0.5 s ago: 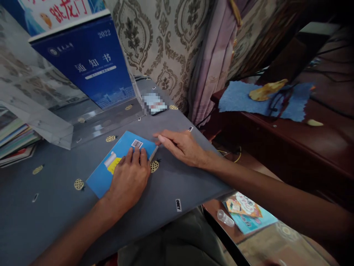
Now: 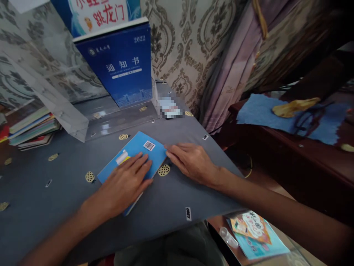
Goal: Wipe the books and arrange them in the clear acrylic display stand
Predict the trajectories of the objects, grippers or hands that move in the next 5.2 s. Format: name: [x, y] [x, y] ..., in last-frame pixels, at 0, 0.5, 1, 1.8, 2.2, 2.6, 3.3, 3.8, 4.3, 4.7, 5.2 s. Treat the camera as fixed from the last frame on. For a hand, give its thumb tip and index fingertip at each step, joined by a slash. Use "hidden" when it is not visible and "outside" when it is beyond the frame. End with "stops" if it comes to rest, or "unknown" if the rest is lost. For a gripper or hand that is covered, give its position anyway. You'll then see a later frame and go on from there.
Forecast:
blue and yellow paperback book: [132, 168] [130, 164] [130, 163] [129, 163] [129, 165] [129, 166] [129, 163] [129, 142] [140, 158] [143, 159] [144, 161]
left hand: [152, 180]/[153, 163] [146, 197]/[145, 170] [150, 188]/[146, 170] [153, 194]/[146, 171] [131, 196]/[135, 173] [97, 178]/[118, 170] [108, 175]/[118, 165] [91, 140]/[104, 142] [127, 151]/[123, 142] [130, 144]/[128, 138] [132, 143]/[131, 136]
right hand: [166, 155]/[164, 153] [138, 137]/[135, 133] [140, 144]/[135, 138] [157, 192]/[152, 189] [155, 194]/[150, 192] [148, 194]/[145, 187] [154, 193]/[146, 174] [153, 140]/[155, 130] [141, 131]/[151, 136] [143, 133]/[152, 137] [137, 151]/[130, 143]

